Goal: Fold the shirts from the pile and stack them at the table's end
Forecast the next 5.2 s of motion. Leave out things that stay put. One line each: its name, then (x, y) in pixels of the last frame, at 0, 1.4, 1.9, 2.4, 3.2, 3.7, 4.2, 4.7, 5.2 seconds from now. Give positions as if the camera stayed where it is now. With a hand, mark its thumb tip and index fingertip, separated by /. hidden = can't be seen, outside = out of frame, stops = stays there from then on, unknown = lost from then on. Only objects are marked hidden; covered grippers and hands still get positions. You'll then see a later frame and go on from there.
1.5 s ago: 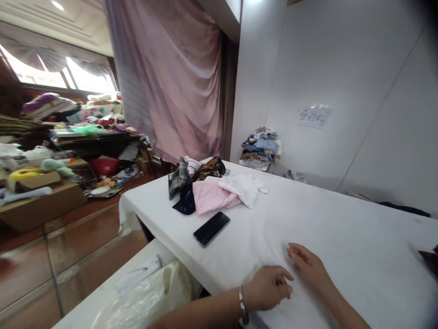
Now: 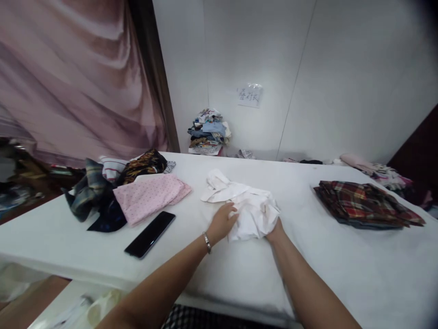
white satin shirt: (245, 207) (244, 214) (247, 209) (245, 213) (239, 214) (239, 225) (231, 233) (228, 237) (225, 211)
left hand: (236, 215)/(237, 213) (228, 227)/(228, 228) (205, 190)/(203, 199) (191, 206)/(190, 215) (231, 253)/(225, 261) (193, 226)/(193, 224) (193, 244)/(194, 229) (186, 236)/(182, 227) (177, 210)/(178, 202)
right hand: (265, 200)/(254, 200) (299, 203)/(296, 200) (313, 204)/(309, 200) (317, 207)/(313, 204) (239, 228)/(232, 225) (238, 264)/(232, 257) (222, 199)/(222, 196) (219, 193)/(217, 192) (224, 156)/(225, 152)

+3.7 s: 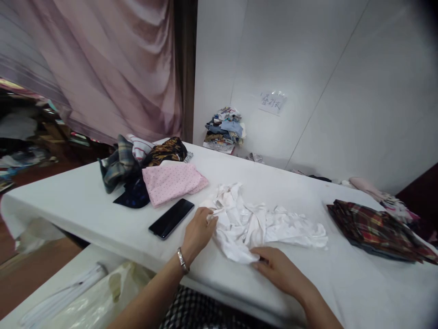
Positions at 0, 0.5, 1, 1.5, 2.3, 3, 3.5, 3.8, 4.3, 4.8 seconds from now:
white satin shirt: (252, 226) (240, 231) (234, 233) (234, 207) (237, 215) (236, 205) (240, 207) (237, 208) (245, 213) (249, 217)
left hand: (215, 217)/(214, 216) (211, 234)/(212, 221) (206, 225)/(200, 216) (200, 199)/(200, 192) (194, 221)/(202, 208) (241, 224)/(243, 217) (232, 233)/(235, 238) (229, 233)/(234, 237) (221, 239)/(229, 239) (203, 234)/(215, 225)
right hand: (256, 261)/(249, 254) (242, 197)/(241, 194) (235, 191)/(233, 189) (247, 156)/(248, 153) (267, 229)/(263, 233) (266, 200)/(267, 201) (281, 173)/(280, 169) (279, 210)/(272, 206) (315, 259)/(305, 255) (321, 282)/(310, 279)

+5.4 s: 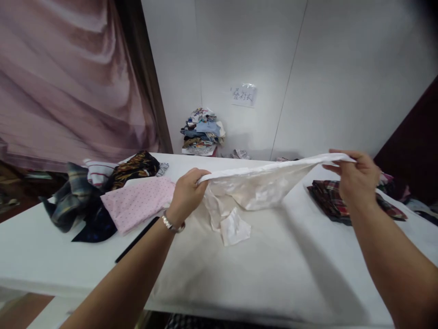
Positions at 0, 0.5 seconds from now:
white satin shirt: (253, 189) (242, 211)
left hand: (205, 181)/(211, 177) (214, 243)/(220, 242)
right hand: (334, 163)/(333, 159) (330, 241)/(325, 236)

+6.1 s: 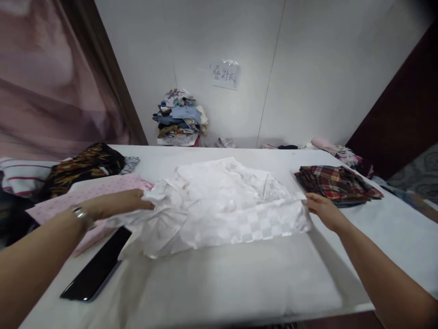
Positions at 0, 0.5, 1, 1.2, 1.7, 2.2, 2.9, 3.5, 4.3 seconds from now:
white satin shirt: (219, 206) (217, 200) (225, 198) (223, 197) (216, 198) (221, 200) stops
right hand: (300, 201)/(301, 199) (291, 197)/(291, 193) (252, 214)/(249, 211) (251, 199)/(248, 198) (252, 192)/(259, 177) (284, 184)/(285, 181) (293, 216)/(288, 211) (287, 217)/(283, 213) (291, 222)/(281, 219)

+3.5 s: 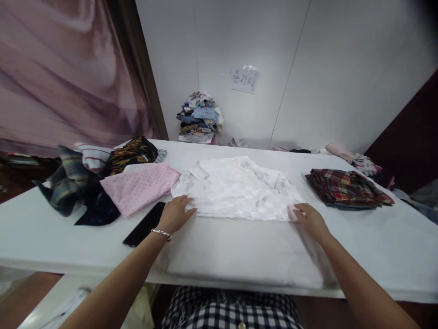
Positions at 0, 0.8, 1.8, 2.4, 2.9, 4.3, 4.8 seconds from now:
white satin shirt: (236, 191) (238, 189) (239, 203) (237, 205) (237, 202) (235, 199) (239, 206)
left hand: (194, 209)/(192, 199) (187, 206)/(196, 204) (218, 162)/(215, 160) (226, 159)/(227, 160) (216, 162)/(218, 161) (205, 140)/(204, 140) (196, 200)/(195, 204)
right hand: (294, 210)/(291, 208) (298, 215)/(289, 213) (276, 204)/(270, 205) (262, 166)/(260, 159) (259, 139)/(257, 139) (285, 167)/(285, 168) (298, 203)/(294, 204)

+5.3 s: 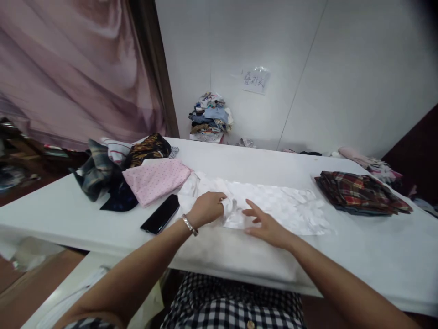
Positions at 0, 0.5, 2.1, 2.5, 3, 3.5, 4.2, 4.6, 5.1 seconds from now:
white satin shirt: (257, 203) (248, 210) (244, 207) (242, 205) (247, 207) (246, 205) (252, 201) (247, 205) (244, 207)
left hand: (227, 203)/(228, 203) (226, 213)/(227, 197) (204, 188)/(208, 187) (212, 179)/(214, 177) (229, 191)/(226, 190) (238, 201)/(236, 198) (217, 181)/(216, 181) (215, 184)/(217, 181) (217, 180)/(217, 177)
right hand: (250, 225)/(249, 198) (242, 212)/(242, 197) (300, 237)/(292, 216) (310, 191)/(308, 182) (306, 203)/(304, 199) (306, 204)/(305, 205) (330, 182)/(325, 181) (322, 209)/(312, 205) (308, 197)/(306, 199)

